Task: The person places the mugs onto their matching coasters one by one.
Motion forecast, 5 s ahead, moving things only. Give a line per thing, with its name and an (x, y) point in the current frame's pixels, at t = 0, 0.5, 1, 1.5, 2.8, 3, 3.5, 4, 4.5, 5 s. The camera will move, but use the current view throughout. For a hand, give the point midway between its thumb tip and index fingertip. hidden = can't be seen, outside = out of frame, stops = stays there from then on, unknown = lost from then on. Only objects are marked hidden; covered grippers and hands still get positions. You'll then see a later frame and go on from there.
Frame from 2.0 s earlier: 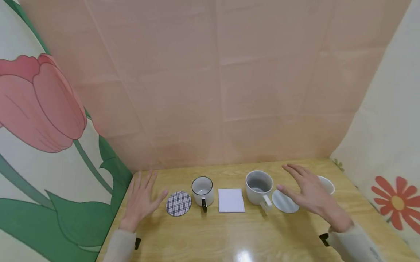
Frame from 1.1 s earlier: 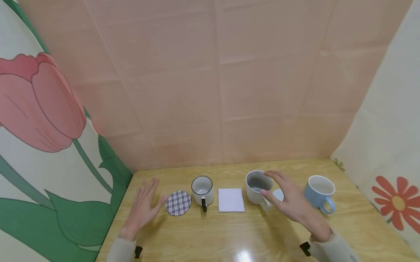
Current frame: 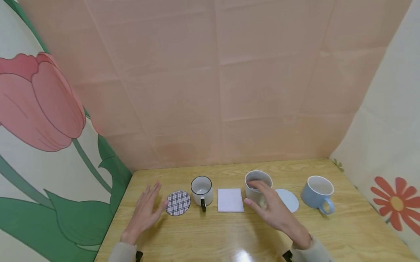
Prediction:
left hand: (171, 193) (173, 197) (177, 200) (178, 203) stops
right hand: (254, 192) (247, 195) (240, 199) (237, 200) (222, 207) (221, 207) (218, 207) (213, 208) (211, 207) (207, 208)

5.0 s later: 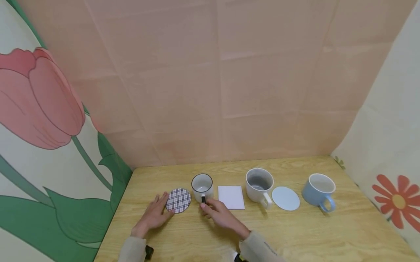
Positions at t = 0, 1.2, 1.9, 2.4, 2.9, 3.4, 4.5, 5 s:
small white mug with black rim and handle: (203, 188) (202, 188) (201, 188) (199, 186) (195, 185) (190, 186) (183, 189) (180, 189)
right hand: (208, 205) (208, 205) (210, 205) (210, 204) (208, 203) (204, 203) (198, 204) (195, 204)

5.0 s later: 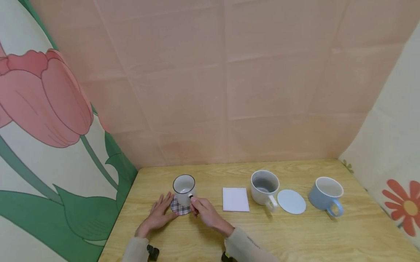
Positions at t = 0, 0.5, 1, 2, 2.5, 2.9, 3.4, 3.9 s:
right hand: (200, 205) (196, 205) (194, 207) (191, 210) stops

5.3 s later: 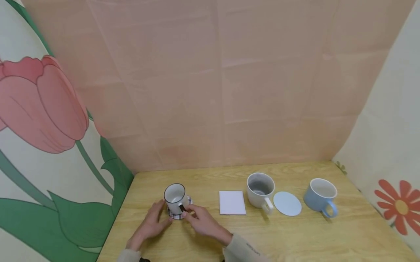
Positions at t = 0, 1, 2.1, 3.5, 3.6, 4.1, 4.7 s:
left hand: (175, 209) (171, 205) (176, 199) (189, 195) (190, 195) (195, 194) (199, 194)
right hand: (189, 213) (197, 208) (212, 201) (239, 198) (242, 197) (253, 196) (264, 198)

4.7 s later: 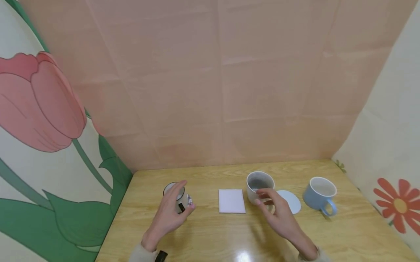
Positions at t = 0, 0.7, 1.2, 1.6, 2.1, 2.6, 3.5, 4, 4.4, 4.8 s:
left hand: (199, 193) (208, 193) (214, 196) (218, 197) (224, 199) (230, 200) (231, 197) (231, 199) stops
right hand: (265, 197) (274, 196) (282, 199) (282, 200) (279, 202) (278, 203) (273, 204) stops

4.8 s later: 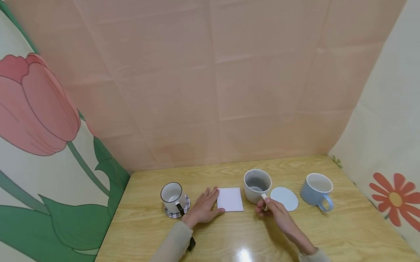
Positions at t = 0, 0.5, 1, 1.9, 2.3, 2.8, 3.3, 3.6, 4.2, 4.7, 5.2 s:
large white mug with gray interior: (257, 186) (257, 187) (257, 186) (256, 187) (256, 185) (255, 185) (252, 185) (250, 185) (247, 185) (245, 185) (242, 184)
right hand: (270, 203) (272, 204) (272, 203) (272, 204) (272, 203) (271, 203) (269, 204) (268, 204) (266, 204) (264, 204) (261, 204)

